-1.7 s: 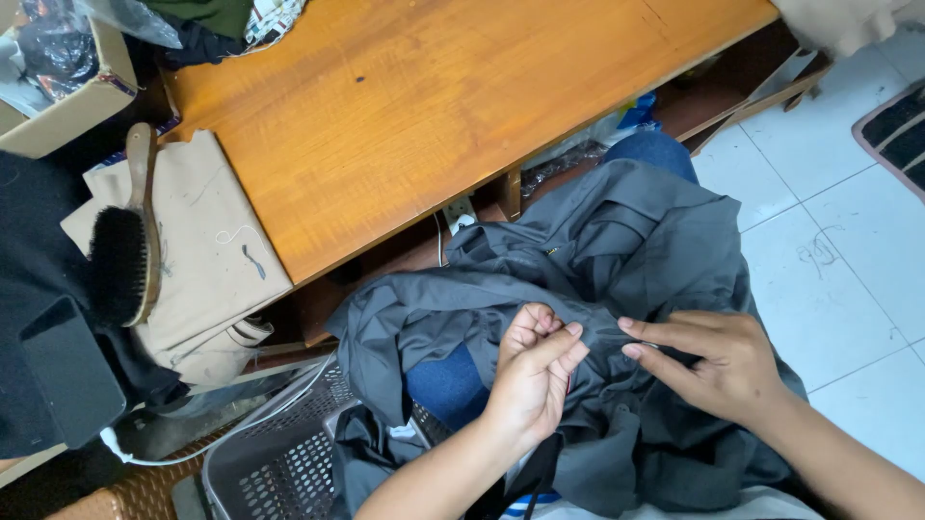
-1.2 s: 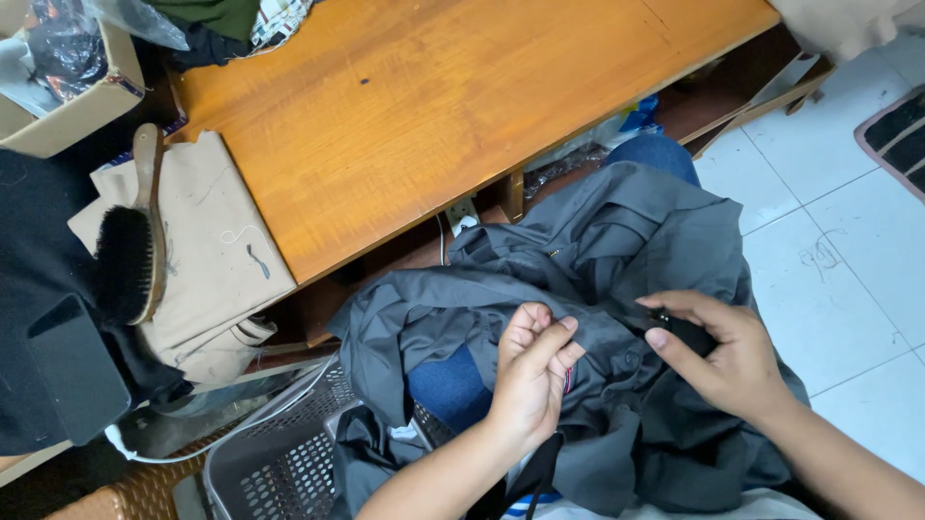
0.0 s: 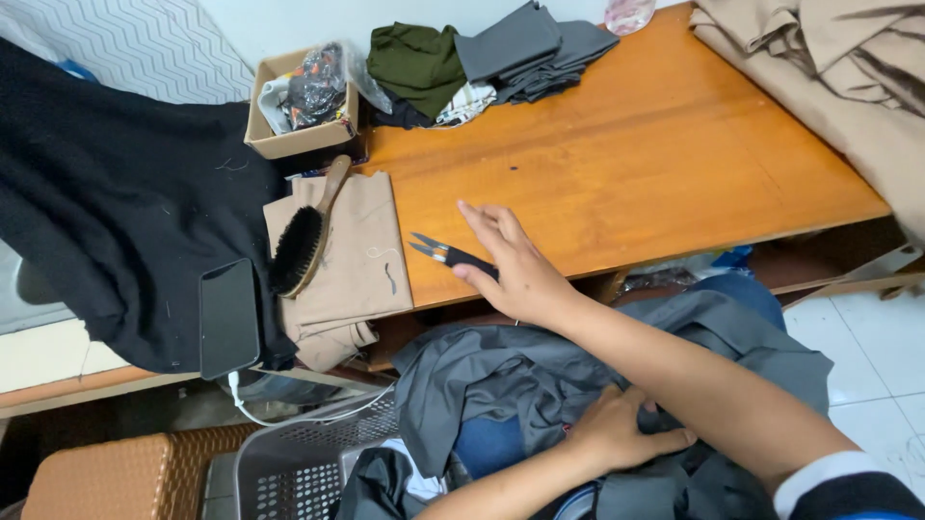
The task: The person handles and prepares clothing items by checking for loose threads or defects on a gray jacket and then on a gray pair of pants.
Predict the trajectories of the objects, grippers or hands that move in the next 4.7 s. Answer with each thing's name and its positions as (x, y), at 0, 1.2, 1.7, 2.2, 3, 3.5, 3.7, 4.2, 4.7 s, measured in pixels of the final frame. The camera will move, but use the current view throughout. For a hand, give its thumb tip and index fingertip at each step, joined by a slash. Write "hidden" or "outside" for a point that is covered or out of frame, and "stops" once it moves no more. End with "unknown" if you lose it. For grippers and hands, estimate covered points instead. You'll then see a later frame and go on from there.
gray button-up jacket: (607, 383) (696, 433) (693, 440) (698, 444) (688, 436) (707, 435) (734, 431) (728, 424) (714, 414)
black thread snips: (458, 259) (427, 259) stops
left hand: (690, 431)/(670, 406) outside outside outside (707, 464)/(647, 439) (688, 412)/(683, 418) (717, 408)/(722, 394) (735, 446)/(722, 411) (712, 429)/(714, 420)
right hand: (458, 267)/(461, 203) (777, 491)/(762, 470) (774, 479)/(779, 474) (791, 485)/(779, 462) (729, 488)/(737, 492) (771, 443)/(760, 448) (786, 428)/(772, 415) (773, 453)/(770, 425) (743, 456)/(744, 450)

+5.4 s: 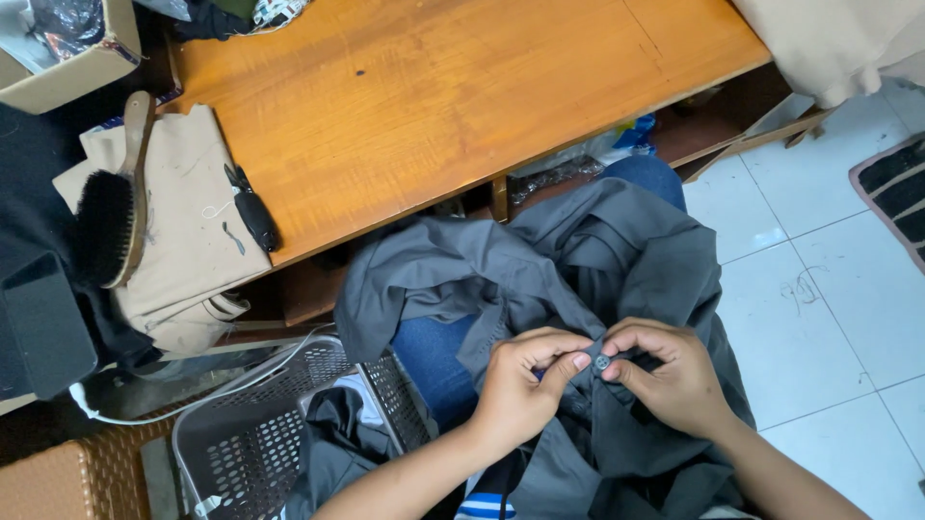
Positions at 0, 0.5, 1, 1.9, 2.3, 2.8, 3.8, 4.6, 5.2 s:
gray button-up jacket: (582, 325) (582, 326) (584, 326) (583, 327) (584, 327) (579, 330) (560, 329) (569, 323) (579, 320)
left hand: (590, 354)/(595, 345) (589, 352)/(598, 348) (587, 353)/(596, 349) (590, 375)/(597, 371) (593, 383)/(608, 345) (555, 407)/(568, 362) (514, 435)/(475, 438) (548, 363)/(531, 350) (589, 361)/(559, 310)
right hand: (596, 367)/(605, 359) (594, 365)/(605, 358) (591, 366)/(602, 365) (609, 351)/(605, 355) (606, 345)/(613, 358) (590, 400)/(596, 380) (589, 389)/(580, 380) (593, 354)/(595, 335) (599, 341)/(608, 310)

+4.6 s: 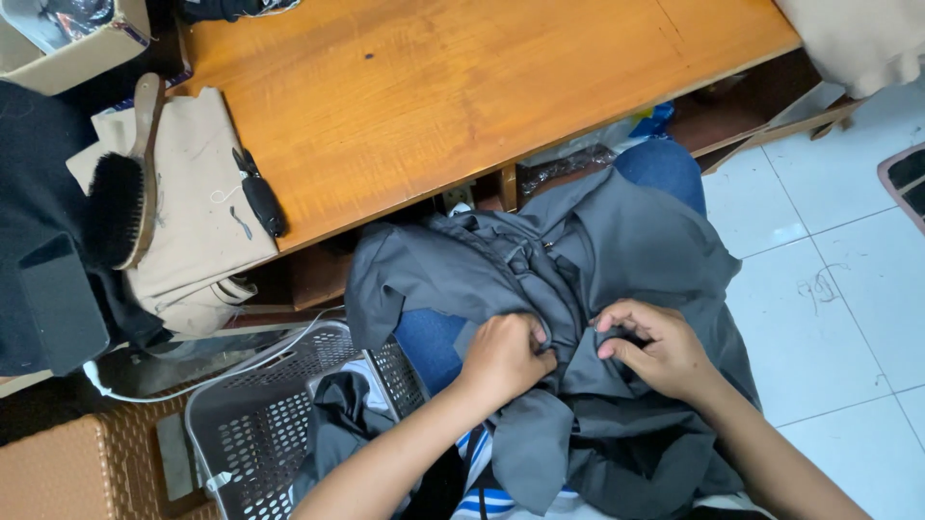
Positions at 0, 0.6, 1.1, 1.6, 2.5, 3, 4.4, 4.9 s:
left hand: (553, 357)/(536, 344) (594, 357)/(566, 304) (600, 367)/(563, 322) (596, 340)/(567, 334) (564, 323)/(582, 313) (573, 337)/(584, 330) (576, 358)/(579, 346) (566, 363)/(571, 351)
right hand: (599, 349)/(602, 331) (605, 337)/(615, 306) (595, 346)/(597, 271) (591, 346)/(597, 286) (592, 335)/(617, 272) (594, 349)/(603, 306) (593, 359)/(581, 349) (581, 348)/(569, 332)

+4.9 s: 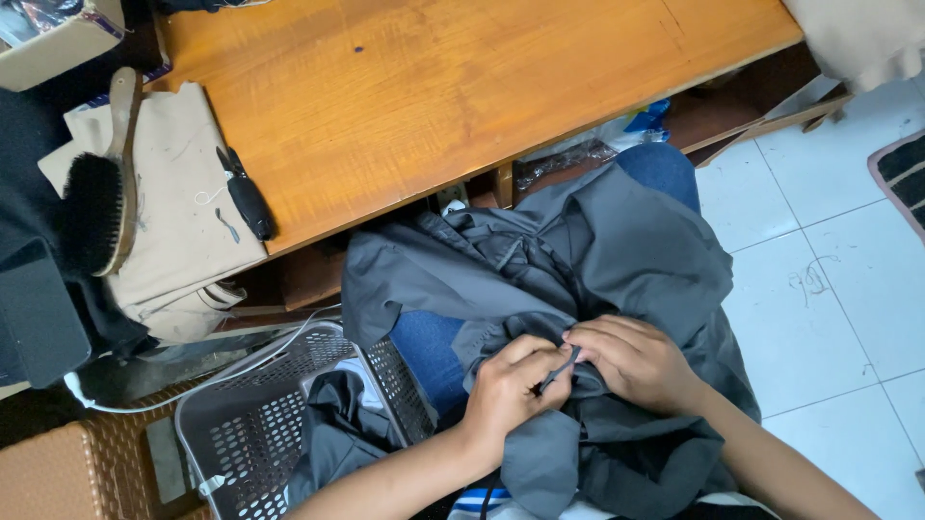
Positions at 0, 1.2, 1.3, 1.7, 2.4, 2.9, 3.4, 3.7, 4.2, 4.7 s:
gray button-up jacket: (574, 315) (566, 318) (563, 321) (555, 336) (531, 334) (528, 330) (543, 322) stops
left hand: (568, 369)/(573, 357) (569, 383)/(568, 331) (544, 391)/(556, 364) (440, 442)/(458, 446) (418, 407)/(457, 391) (455, 364)/(449, 373) (474, 353)/(459, 331) (456, 311)/(462, 309) (496, 319)/(498, 314) (503, 324)/(502, 307)
right hand: (582, 353)/(570, 336) (594, 356)/(595, 308) (595, 358)/(599, 316) (598, 397)/(631, 406) (602, 278)/(612, 280) (539, 327)/(539, 314) (518, 344)/(513, 336) (513, 332)/(506, 329) (524, 308)/(524, 308) (513, 313)/(517, 309)

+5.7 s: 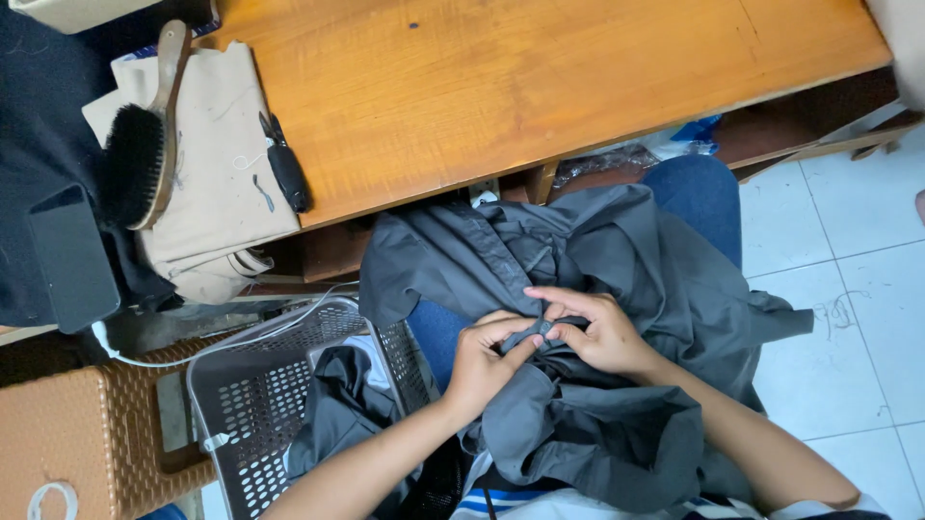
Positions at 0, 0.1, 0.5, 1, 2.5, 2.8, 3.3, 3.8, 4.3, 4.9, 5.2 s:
left hand: (543, 337)/(545, 322) (541, 339)/(545, 327) (536, 343)/(541, 339) (549, 345)/(558, 317) (486, 309)/(473, 315) (507, 311)/(475, 307) (492, 280)/(497, 267) (527, 310)/(527, 289) (528, 312)/(529, 295) (528, 317)/(529, 301) (521, 320)/(528, 307)
right hand: (543, 329)/(531, 292) (540, 333)/(523, 311) (547, 317)/(544, 324) (568, 308)/(562, 322) (539, 338)/(541, 339) (540, 335)/(552, 339) (545, 291)/(541, 286) (535, 304)/(533, 285) (534, 308)/(537, 290) (533, 306)/(517, 296) (524, 310)/(526, 308)

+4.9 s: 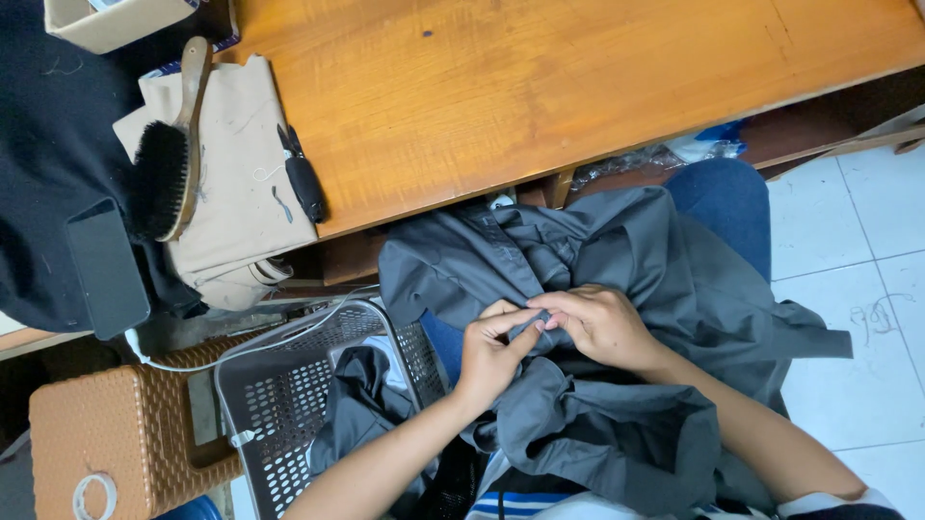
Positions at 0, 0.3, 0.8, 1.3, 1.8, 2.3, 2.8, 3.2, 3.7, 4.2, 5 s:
gray button-up jacket: (593, 324) (591, 325) (594, 327) (595, 328) (595, 329) (585, 332) (571, 329) (578, 327) stops
left hand: (543, 326)/(544, 309) (536, 329)/(543, 316) (547, 337)/(549, 330) (557, 348)/(562, 328) (464, 382)/(472, 386) (483, 388)/(484, 360) (466, 353)/(458, 369) (489, 408)/(471, 385) (485, 321)/(479, 304) (502, 321)/(511, 316) (515, 329)/(514, 311)
right hand: (548, 314)/(531, 304) (540, 318)/(541, 316) (559, 309)/(555, 316) (562, 317)/(562, 323) (576, 331)/(561, 304) (572, 352)/(563, 316) (570, 303)/(572, 316) (536, 323)/(531, 314) (519, 328)/(526, 321) (529, 314)/(521, 313) (524, 322)/(531, 328)

